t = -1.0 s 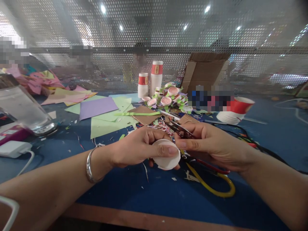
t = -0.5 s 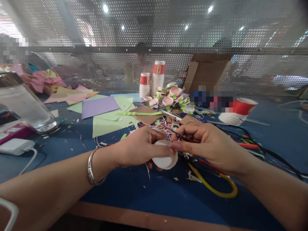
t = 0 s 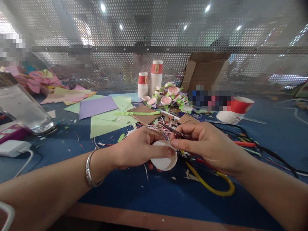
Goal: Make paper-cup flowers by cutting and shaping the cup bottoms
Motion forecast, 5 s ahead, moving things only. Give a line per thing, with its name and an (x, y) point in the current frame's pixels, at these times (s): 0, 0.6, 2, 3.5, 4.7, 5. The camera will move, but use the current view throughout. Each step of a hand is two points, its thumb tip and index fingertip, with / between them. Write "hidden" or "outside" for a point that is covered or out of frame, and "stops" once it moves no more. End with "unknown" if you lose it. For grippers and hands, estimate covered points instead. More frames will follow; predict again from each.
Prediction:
white paper cup bottom: (164, 156) (164, 158) (153, 137) (155, 141) (156, 140) (158, 136)
left hand: (184, 154)/(171, 159) (174, 152)/(168, 159) (156, 142)/(153, 150) (160, 136)/(158, 146) (162, 136)/(159, 145) (165, 131)/(165, 137)
right hand: (167, 144)/(170, 145) (165, 145)/(169, 147) (170, 142)/(172, 144) (173, 138)/(181, 144) (173, 137)/(181, 144) (174, 134)/(176, 137)

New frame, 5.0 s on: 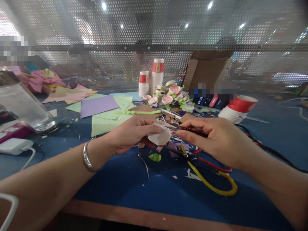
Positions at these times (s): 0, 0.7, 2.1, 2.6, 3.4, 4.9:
white paper cup bottom: (159, 135) (167, 149) (166, 133) (166, 134) (168, 137) (163, 127)
left hand: (166, 130)/(166, 136) (175, 142)/(173, 151) (174, 131)/(176, 134) (173, 136)/(174, 141) (176, 138)/(174, 144) (171, 128)/(172, 124)
right hand: (176, 132)/(178, 136) (169, 136)/(173, 140) (179, 131)/(180, 137) (178, 137)/(179, 138) (177, 137)/(183, 142) (177, 126)/(183, 134)

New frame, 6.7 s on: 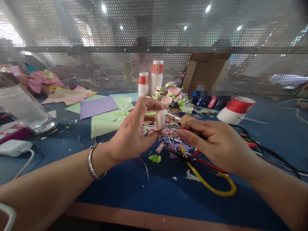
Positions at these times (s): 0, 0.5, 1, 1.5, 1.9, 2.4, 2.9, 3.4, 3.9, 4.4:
white paper cup bottom: (162, 119) (161, 119) (161, 120) (159, 118) (164, 131) (170, 143) (171, 144) (169, 139) stops
small metal snips: (179, 130) (179, 129) (179, 129) (179, 129) (183, 121) (184, 127) (186, 124) (184, 126) (183, 129) (183, 130)
left hand: (157, 132)/(165, 112) (159, 132)/(164, 111) (161, 133)/(164, 113) (156, 131)/(165, 112) (166, 131)/(164, 126) (171, 131)/(177, 140) (170, 140)/(174, 138) (166, 138)/(169, 132) (166, 138)/(170, 133) (171, 140)/(171, 134)
right hand: (177, 134)/(185, 144) (177, 131)/(181, 142) (176, 132)/(183, 143) (177, 132)/(184, 143) (180, 125)/(184, 133) (173, 134)/(174, 134) (178, 132)/(177, 136) (179, 132)/(179, 137) (179, 133)/(180, 139) (178, 135)/(179, 141)

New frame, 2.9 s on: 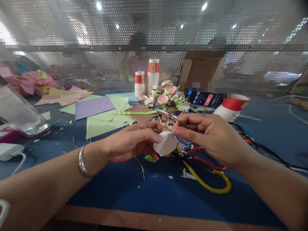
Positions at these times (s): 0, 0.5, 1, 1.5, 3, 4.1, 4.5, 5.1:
white paper cup bottom: (166, 143) (163, 139) (163, 137) (164, 137) (148, 136) stops
white paper cup bottom: hidden hidden hidden hidden (132, 134) (140, 116) (160, 130) (163, 136)
small metal snips: (180, 123) (178, 125) (178, 127) (178, 129) (181, 121) (180, 122) (178, 124) (178, 126)
left hand: (164, 140)/(168, 137) (160, 138)/(164, 131) (160, 138)/(165, 133) (164, 139)/(166, 133) (139, 124)/(141, 124) (137, 111)/(136, 111) (157, 127)/(157, 119) (169, 154)/(168, 128)
right hand: (171, 131)/(172, 135) (173, 131)/(174, 136) (173, 132)/(175, 138) (172, 134)/(174, 140) (174, 124)/(181, 132) (171, 124)/(182, 134) (167, 128)/(176, 135) (167, 131)/(174, 136)

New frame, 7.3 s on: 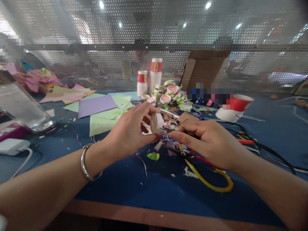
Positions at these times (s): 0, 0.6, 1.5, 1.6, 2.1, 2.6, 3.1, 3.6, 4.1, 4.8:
white paper cup bottom: (156, 123) (156, 123) (156, 124) (156, 124) (156, 123) (163, 132) (163, 145) (163, 151) stops
small metal snips: (173, 132) (172, 132) (173, 133) (173, 133) (174, 132) (177, 129) (178, 130) (178, 132) (179, 129) (180, 131)
left hand: (161, 137)/(160, 116) (161, 137)/(159, 117) (162, 137)/(159, 117) (162, 137)/(159, 117) (161, 135)/(160, 112) (169, 132)/(172, 134) (168, 150)/(166, 153) (179, 153)/(171, 154) (179, 154)/(167, 157) (175, 152)/(166, 156)
right hand: (169, 134)/(182, 147) (169, 135)/(186, 149) (170, 135)/(186, 148) (169, 135)/(186, 148) (170, 135)/(187, 148) (171, 135)/(180, 139) (166, 135)/(176, 138) (165, 141)/(171, 144) (168, 141)/(175, 145) (167, 139)/(173, 142)

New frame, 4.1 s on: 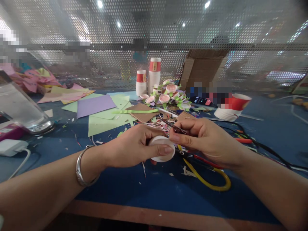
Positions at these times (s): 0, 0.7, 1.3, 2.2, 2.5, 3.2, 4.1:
white paper cup bottom: (162, 149) (162, 150) (162, 145) (159, 132) (159, 134) (160, 137) (162, 133)
small metal snips: (177, 128) (178, 130) (179, 128) (177, 129) (176, 130) (177, 131) (176, 120)
left hand: (177, 153)/(165, 156) (173, 151)/(164, 156) (177, 148)/(171, 156) (167, 134)/(167, 141) (168, 137)/(169, 140) (169, 138)/(163, 148) (166, 143)/(165, 135)
right hand: (166, 140)/(173, 145) (164, 138)/(172, 142) (165, 136)/(174, 144) (171, 134)/(176, 139) (171, 137)/(176, 143) (172, 137)/(183, 146) (174, 123)/(182, 137)

